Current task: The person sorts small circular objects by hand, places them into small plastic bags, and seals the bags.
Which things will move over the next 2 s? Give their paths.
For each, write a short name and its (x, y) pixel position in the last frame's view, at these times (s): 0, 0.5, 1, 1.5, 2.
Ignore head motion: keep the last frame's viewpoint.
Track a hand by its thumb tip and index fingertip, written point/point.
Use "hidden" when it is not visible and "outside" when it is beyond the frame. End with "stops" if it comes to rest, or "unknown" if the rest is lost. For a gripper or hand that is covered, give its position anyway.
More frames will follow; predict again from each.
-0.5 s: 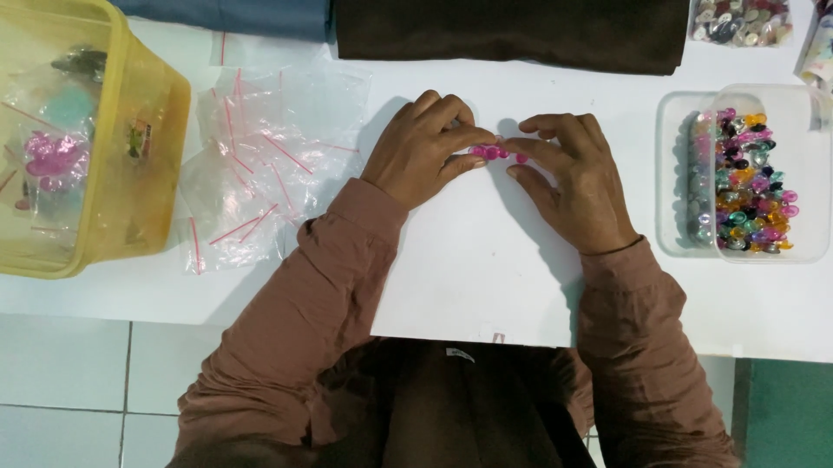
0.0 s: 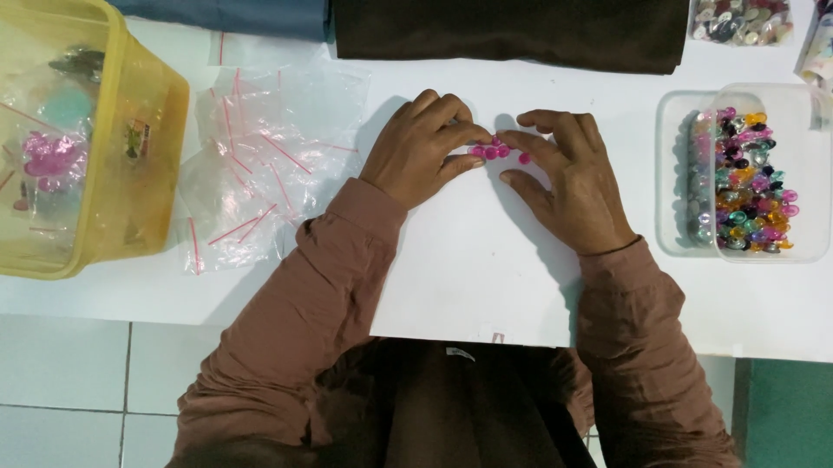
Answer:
left hand: (483, 158)/(482, 142) (482, 157)/(482, 135) (483, 168)/(494, 120) (479, 168)/(494, 110) (264, 189)/(222, 149)
right hand: (510, 166)/(506, 139) (507, 168)/(507, 138) (500, 178)/(508, 119) (488, 184)/(513, 108) (362, 175)/(364, 125)

